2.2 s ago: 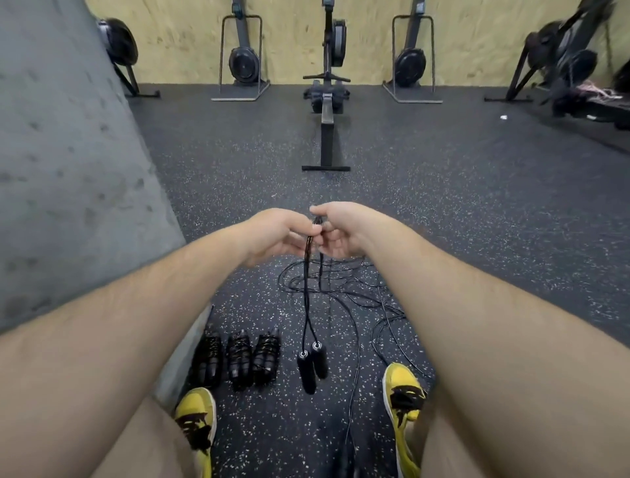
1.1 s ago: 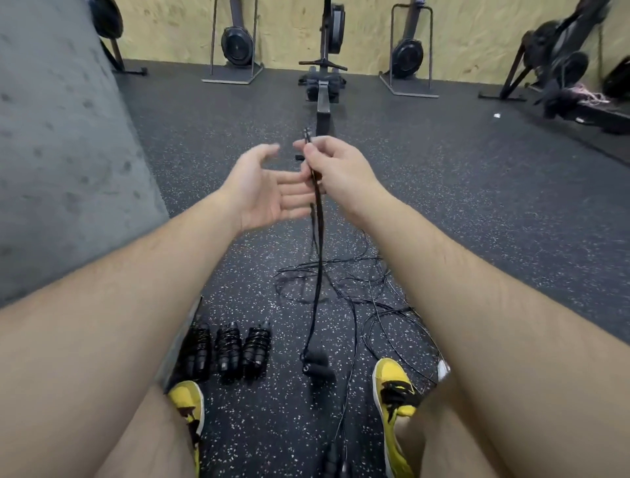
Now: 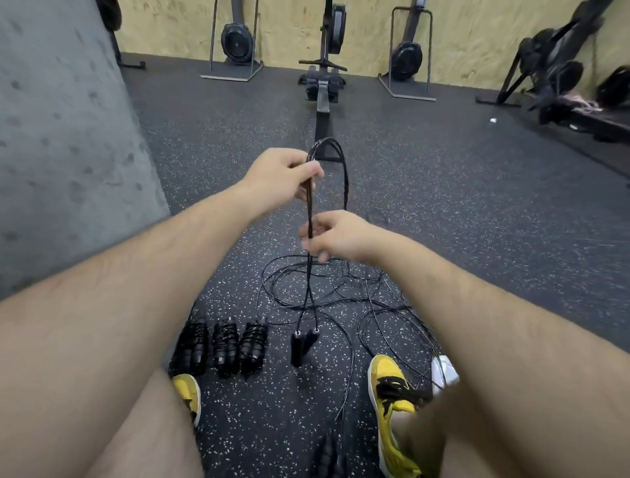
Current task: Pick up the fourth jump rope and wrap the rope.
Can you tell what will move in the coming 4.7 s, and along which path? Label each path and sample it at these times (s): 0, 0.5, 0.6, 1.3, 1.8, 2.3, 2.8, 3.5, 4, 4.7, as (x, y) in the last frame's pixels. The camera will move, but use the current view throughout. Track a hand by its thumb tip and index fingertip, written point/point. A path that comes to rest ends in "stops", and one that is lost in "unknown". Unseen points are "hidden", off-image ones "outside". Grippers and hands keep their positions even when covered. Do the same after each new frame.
black jump rope with foam handles: (303, 345) (313, 328) (315, 320) (314, 307) (309, 276) (324, 259) (347, 245) (313, 205) (315, 192) (280, 163)
left hand: (313, 170)/(318, 182) (318, 229)/(321, 234) (317, 207)/(321, 213) (320, 184)/(320, 187) (316, 223)/(325, 229) (321, 170)/(330, 180) (293, 200)/(298, 179) (287, 225)/(282, 200) (302, 210)/(296, 184) (276, 182)/(284, 133)
right hand: (311, 245)/(305, 239) (332, 161)/(329, 172) (330, 185)/(325, 183) (308, 219)/(309, 220) (328, 172)/(330, 182) (301, 244)/(307, 225) (317, 240)/(329, 228) (332, 233)/(334, 193) (317, 214)/(321, 174) (243, 215)/(250, 233)

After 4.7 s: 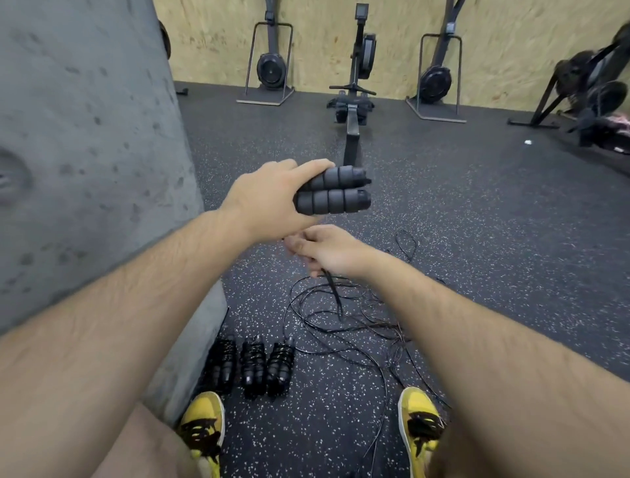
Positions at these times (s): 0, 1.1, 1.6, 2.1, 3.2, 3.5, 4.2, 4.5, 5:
black jump rope with foam handles: (325, 191) (338, 223) (338, 241) (346, 203) (358, 212) (323, 200) (360, 230) (333, 203) (339, 248)
left hand: (322, 211)/(331, 163) (353, 247)/(342, 181) (350, 260)/(337, 228) (363, 225)/(335, 200) (365, 240)/(361, 191) (318, 227)/(313, 183) (354, 263)/(361, 211) (326, 234)/(322, 180) (316, 274)/(337, 227)
right hand: (286, 241)/(291, 257) (357, 222)/(371, 228) (379, 207)/(371, 206) (351, 230)/(342, 232) (377, 226)/(370, 224) (338, 238)/(353, 256) (378, 233)/(371, 232) (342, 244)/(342, 262) (357, 214)/(357, 218)

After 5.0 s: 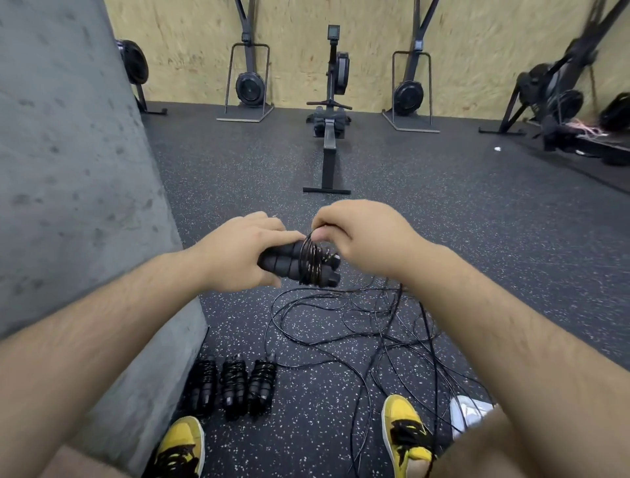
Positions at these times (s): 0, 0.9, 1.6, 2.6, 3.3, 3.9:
black jump rope with foam handles: (300, 262) (285, 233) (313, 273) (310, 293) (290, 246) (303, 201)
left hand: (281, 289)/(300, 242) (272, 256)/(277, 213) (284, 295)/(292, 248) (280, 308)/(297, 271) (276, 267)/(277, 237) (306, 232)/(277, 215)
right hand: (313, 229)/(315, 233) (299, 265)/(314, 280) (324, 246)/(319, 255) (329, 215)/(330, 223) (281, 271)/(302, 283) (304, 239)/(300, 257)

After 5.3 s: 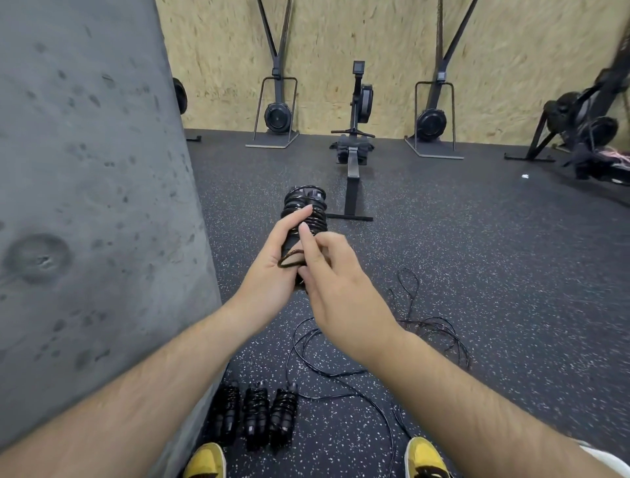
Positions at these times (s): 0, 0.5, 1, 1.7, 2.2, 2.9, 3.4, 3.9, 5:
black jump rope with foam handles: (303, 227) (290, 249) (263, 267) (267, 266) (261, 265) (254, 265) (251, 261) (258, 259) (277, 287)
left hand: (308, 254)/(315, 214) (284, 236)/(289, 213) (264, 274)/(265, 232) (267, 285)/(265, 233) (260, 278)/(258, 228) (257, 270)/(255, 231) (255, 268)/(250, 227) (259, 264)/(259, 229) (279, 323)/(261, 261)
right hand: (305, 270)/(306, 225) (331, 259)/(321, 206) (292, 255)/(278, 235) (307, 267)/(285, 251) (293, 277)/(275, 262) (281, 269)/(266, 264) (272, 276)/(261, 260) (262, 263)/(256, 257) (269, 288)/(290, 273)

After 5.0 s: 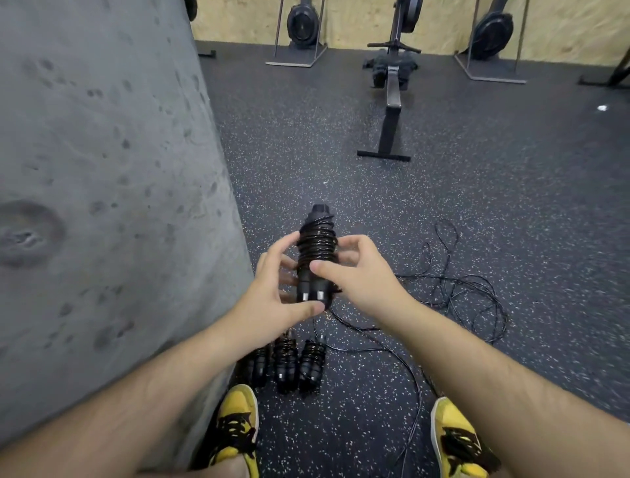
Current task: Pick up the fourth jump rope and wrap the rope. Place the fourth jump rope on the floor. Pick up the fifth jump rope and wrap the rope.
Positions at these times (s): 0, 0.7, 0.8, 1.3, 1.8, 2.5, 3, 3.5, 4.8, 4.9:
black jump rope with foam handles: (317, 256) (287, 343) (279, 347) (287, 359) stops
black jump rope with foam handles: hidden hidden hidden hidden outside outside (372, 395) (389, 276) (394, 209) (391, 201)
left hand: (324, 308)/(302, 231) (280, 352)/(281, 336) (277, 357)/(279, 343) (281, 369)/(280, 357) outside/(384, 475) (391, 456)/(388, 457) (398, 345)/(391, 351) (386, 206)/(391, 219) (375, 232)/(369, 201) (372, 224)/(366, 195)
right hand: (312, 265)/(335, 244) (279, 345)/(294, 345) (278, 349)/(294, 344) (298, 364)/(297, 360) outside (400, 468)/(397, 464) (402, 348)/(394, 355) (397, 248)/(392, 221) (404, 225)/(436, 170) (397, 221)/(433, 189)

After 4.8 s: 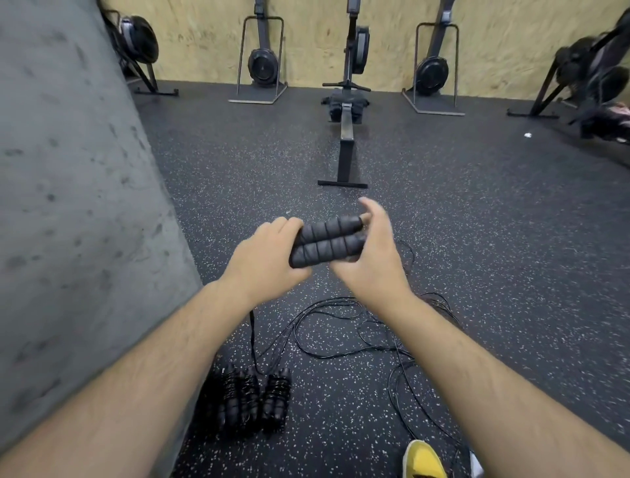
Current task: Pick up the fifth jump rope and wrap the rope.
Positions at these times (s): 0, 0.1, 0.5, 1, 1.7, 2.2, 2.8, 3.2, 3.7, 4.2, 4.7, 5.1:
black jump rope with foam handles: (325, 241) (322, 235) (332, 236) (311, 260) (312, 265) (334, 265) (303, 260) (331, 282) (297, 250) (335, 293) (301, 254) (331, 298)
left hand: (310, 264)/(303, 236) (306, 257)/(298, 231) (312, 260)/(326, 206) (289, 275)/(302, 233) (315, 288)/(304, 249) (339, 294)/(331, 256) (304, 283)/(291, 248) (332, 310)/(333, 269) (297, 274)/(283, 237) (334, 322)/(339, 274) (293, 277)/(293, 233) (318, 322)/(335, 277)
right hand: (334, 256)/(357, 205) (330, 253)/(361, 221) (273, 294)/(269, 296) (338, 249)/(346, 273) (355, 263)/(354, 265) (354, 269)/(337, 272) (335, 267)/(339, 273) (355, 261)/(354, 269) (320, 287)/(326, 302) (356, 262)/(355, 269) (309, 296)/(323, 314) (342, 262)/(346, 265)

